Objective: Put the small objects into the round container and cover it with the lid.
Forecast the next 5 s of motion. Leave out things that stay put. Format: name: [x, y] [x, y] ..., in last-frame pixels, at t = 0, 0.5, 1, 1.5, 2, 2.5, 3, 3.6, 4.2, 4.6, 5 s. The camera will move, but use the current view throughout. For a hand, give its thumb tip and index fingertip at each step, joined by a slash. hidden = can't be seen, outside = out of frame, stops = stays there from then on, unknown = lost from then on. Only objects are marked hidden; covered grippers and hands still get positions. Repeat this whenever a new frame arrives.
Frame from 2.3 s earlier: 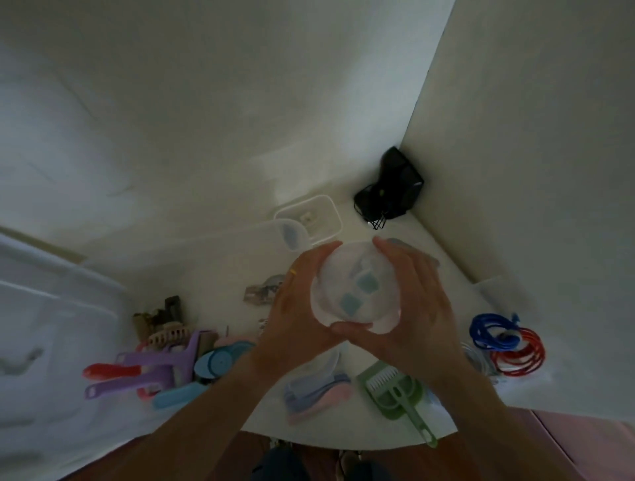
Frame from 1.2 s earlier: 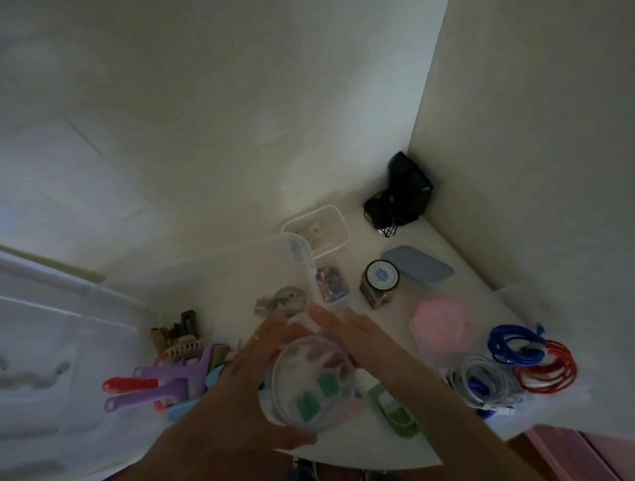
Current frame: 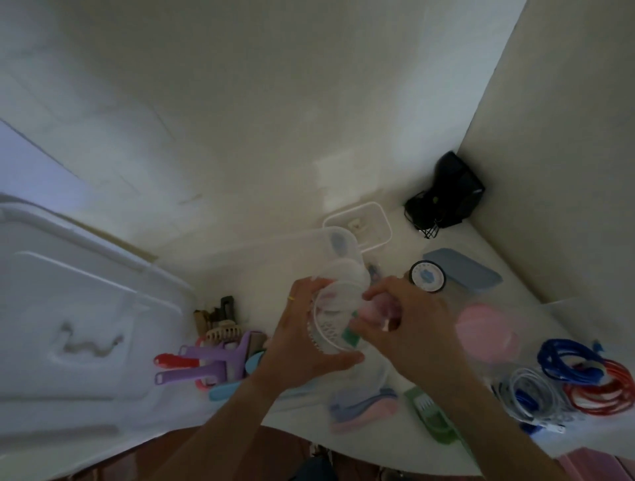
round clear container with hinged lid: [340, 317] [350, 322] [352, 325] [355, 317] [390, 340] [398, 375] [395, 366] [456, 404] [447, 383] [439, 379] [427, 357]
small pink clip: [375, 310] [342, 322] [345, 321] [355, 343] [365, 367] [375, 391] [371, 376] hidden hidden [429, 363] [419, 349]
left hand: [363, 349]/[328, 280] [358, 362]/[324, 285] [362, 368]/[342, 285] [335, 301]/[379, 307] [367, 305]/[412, 330] [368, 326]/[406, 375] [371, 329]/[404, 350] [456, 380]/[470, 411] [430, 348]/[460, 363] [420, 353]/[445, 365] [400, 334]/[430, 347]
right hand: [353, 323]/[365, 300] [375, 257]/[380, 261] [347, 330]/[362, 294] [366, 354]/[342, 268] [390, 392]/[369, 304] [385, 440]/[357, 339] [381, 432]/[370, 329] [471, 463]/[431, 356] [446, 408]/[458, 326] [436, 421]/[440, 348] [421, 384]/[432, 326]

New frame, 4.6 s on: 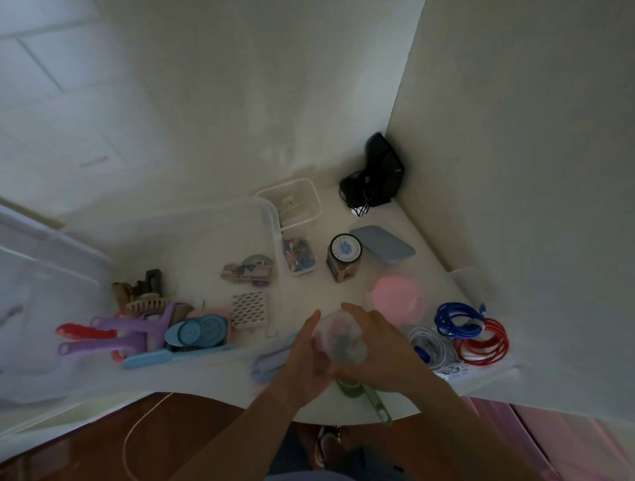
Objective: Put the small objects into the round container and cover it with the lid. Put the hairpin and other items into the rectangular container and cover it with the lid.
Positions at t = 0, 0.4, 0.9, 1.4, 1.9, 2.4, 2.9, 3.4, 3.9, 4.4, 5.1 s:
round clear container with hinged lid: [342, 337] [336, 319] [317, 307] [330, 303] [325, 300] [320, 297] [320, 297] [320, 297] [320, 297] hidden hidden
small pink clip: [339, 325] [333, 314] hidden hidden hidden [313, 297] [313, 297] [313, 297] hidden hidden hidden
rectangular clear container with white-rimmed lid: [289, 205] [289, 205] [289, 205] [289, 205] [289, 205] [289, 205] [289, 204] [314, 158] [203, 199] [91, 290] [23, 345]
black hair claw clip: hidden hidden hidden hidden hidden hidden [270, 204] [282, 159] [160, 214] [36, 319] [12, 348]
left hand: [326, 315]/[351, 325] [312, 299]/[341, 311] [304, 309]/[299, 299] unknown
right hand: [325, 369]/[340, 308] [319, 339]/[338, 290] [305, 330]/[321, 287] [334, 320]/[330, 296] [330, 318]/[327, 296] [322, 212]/[326, 204] [305, 194]/[315, 186] [338, 150]/[341, 141] [223, 164]/[209, 145] [125, 229]/[97, 213] [59, 265]/[36, 228]

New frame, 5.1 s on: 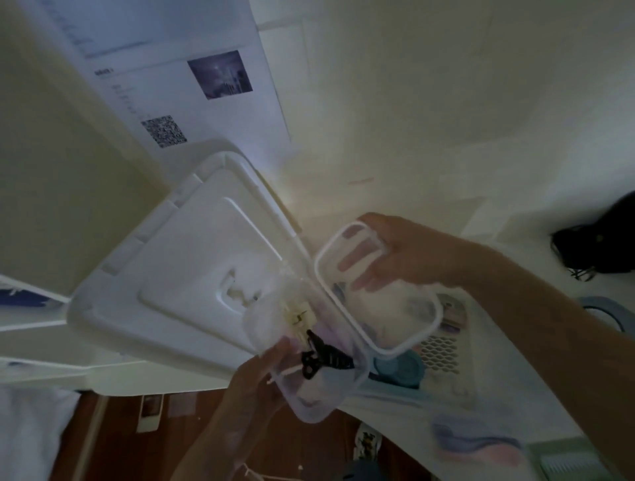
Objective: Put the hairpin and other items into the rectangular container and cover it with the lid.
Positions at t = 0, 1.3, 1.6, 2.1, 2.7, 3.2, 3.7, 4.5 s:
rectangular clear container with white-rimmed lid: [308, 347] [280, 373] [291, 361] [291, 359] [294, 344] [280, 347] [286, 351] [278, 353]
beige hair claw clip: hidden [335, 307] [332, 257] [300, 359] [293, 372] [278, 378] [295, 371] [281, 382]
dark brown square hair claw clip: [337, 293] [337, 293] [337, 293] [337, 293] [337, 293] [339, 291] [293, 317] [244, 353]
black hair claw clip: [323, 356] [312, 356] [321, 349] [322, 340] [323, 330] [309, 332] [306, 331] [300, 331]
left hand: [299, 344]/[307, 345] [218, 332]/[245, 345] [225, 326]/[251, 335] [250, 312]/[281, 323] [227, 316]/[257, 325] [213, 319]/[243, 331] [229, 319]/[262, 323] [203, 341]/[242, 338]
right hand: [367, 286]/[346, 244] [342, 307]/[342, 299] [343, 263]/[343, 242] [293, 343]/[291, 340] [361, 266]/[353, 267] [341, 302]/[337, 291] [283, 327]/[294, 305] [335, 298]/[336, 285]

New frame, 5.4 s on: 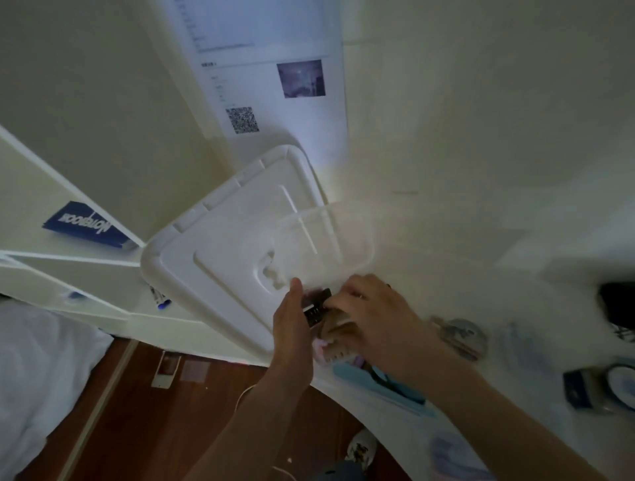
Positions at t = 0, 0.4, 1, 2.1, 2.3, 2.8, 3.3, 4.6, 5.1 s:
rectangular clear container with white-rimmed lid: [332, 325] [354, 330] [360, 332] [358, 347] [358, 351] [353, 343] [366, 333] [382, 328] [381, 326]
beige hair claw clip: [339, 352] [354, 355] [364, 354] [367, 368] [368, 366] [372, 360] [376, 355] [378, 350] [378, 350]
dark brown square hair claw clip: [316, 305] [337, 311] [339, 309] [339, 321] [333, 322] [342, 320] [352, 311] [363, 307] [366, 308]
tan hair claw clip: [338, 323] [362, 331] [363, 320] [349, 355] [348, 360] [337, 352] [343, 333] [343, 340] [344, 340]
black hair claw clip: hidden hidden [398, 325] hidden hidden hidden [399, 311] [412, 324] [413, 328]
left hand: [297, 280]/[325, 292] [313, 284]/[341, 297] [317, 283]/[347, 297] [320, 297]/[342, 308] [325, 297]/[348, 310] [317, 294]/[343, 307] [317, 290]/[345, 304] [336, 281]/[360, 301] [345, 294]/[353, 290]
right hand: [332, 340]/[330, 309] [360, 337]/[352, 309] [381, 330]/[380, 322] [362, 340]/[349, 336] [342, 345]/[342, 344] [345, 328]/[353, 319] [397, 322]/[401, 310] [419, 298]/[421, 286] [423, 302]/[410, 284]

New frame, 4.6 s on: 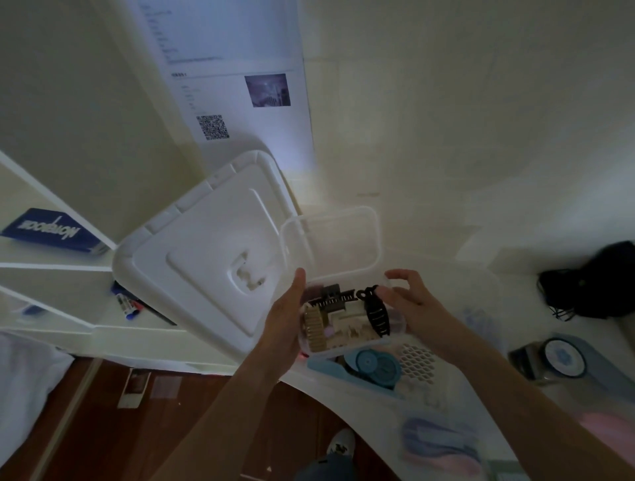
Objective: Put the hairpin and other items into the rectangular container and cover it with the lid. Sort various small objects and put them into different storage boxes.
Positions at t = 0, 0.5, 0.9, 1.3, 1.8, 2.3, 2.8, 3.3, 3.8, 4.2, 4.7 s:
rectangular clear container with white-rimmed lid: [349, 315] [349, 313] [351, 317] [354, 311] [351, 314] [366, 306] [450, 348] [564, 266] [503, 287] [507, 290] [507, 290]
dark brown square hair claw clip: [331, 298] [335, 297] [336, 298] [340, 296] [341, 300] [353, 292] [443, 325] [563, 255] [504, 280] [499, 281] [499, 281]
tan hair claw clip: [315, 327] [315, 327] [314, 327] [313, 307] [315, 307] [325, 300] [425, 330] [545, 256] hidden hidden hidden
black hair claw clip: [376, 310] [378, 314] [377, 320] [379, 309] [379, 316] [388, 309] [472, 365] [586, 281] [520, 297] stops
left hand: [306, 275]/[329, 293] [315, 287]/[322, 283] [287, 269]/[315, 263] [308, 295]/[324, 284] [335, 331]/[323, 277] [341, 357]/[334, 277] [435, 387]/[433, 296] [545, 261]/[553, 241] [518, 274]/[494, 273] [514, 256]/[500, 260] [331, 338]/[346, 316]
right hand: [381, 286]/[384, 277] [385, 290]/[374, 275] [416, 263]/[376, 281] [397, 297]/[375, 289] [366, 358]/[374, 284] [382, 349]/[392, 279] [474, 408]/[493, 314] [577, 308]/[612, 246] [520, 318]/[530, 268] [526, 280]/[532, 255] [384, 370]/[389, 356]

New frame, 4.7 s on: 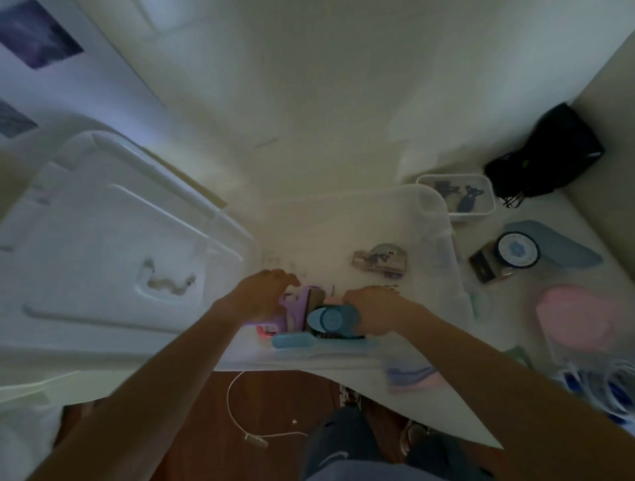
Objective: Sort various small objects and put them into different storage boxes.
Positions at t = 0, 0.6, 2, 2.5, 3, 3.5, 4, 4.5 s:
blue measuring spoon set: [333, 319] [350, 286] [531, 405] [511, 363] [520, 340] [539, 345] stops
blue-gray rectangular lid: [558, 245] [558, 245] [558, 245] [558, 245] [558, 245] [550, 242] outside outside
clear rectangular storage box: [552, 263] [552, 263] [552, 263] [552, 263] [552, 263] [552, 263] [552, 263] [612, 228]
left hand: [284, 314]/[295, 283] [307, 297]/[315, 286] [518, 391]/[505, 379] [480, 364]/[474, 348] [486, 355]/[486, 341] [578, 300]/[582, 292] [606, 245]/[572, 224] [621, 233]/[590, 233]
right hand: [345, 328]/[349, 310] [360, 293]/[360, 277] [529, 419]/[527, 417] [501, 380]/[499, 370] [511, 370]/[507, 364] [568, 277]/[575, 248] outside outside

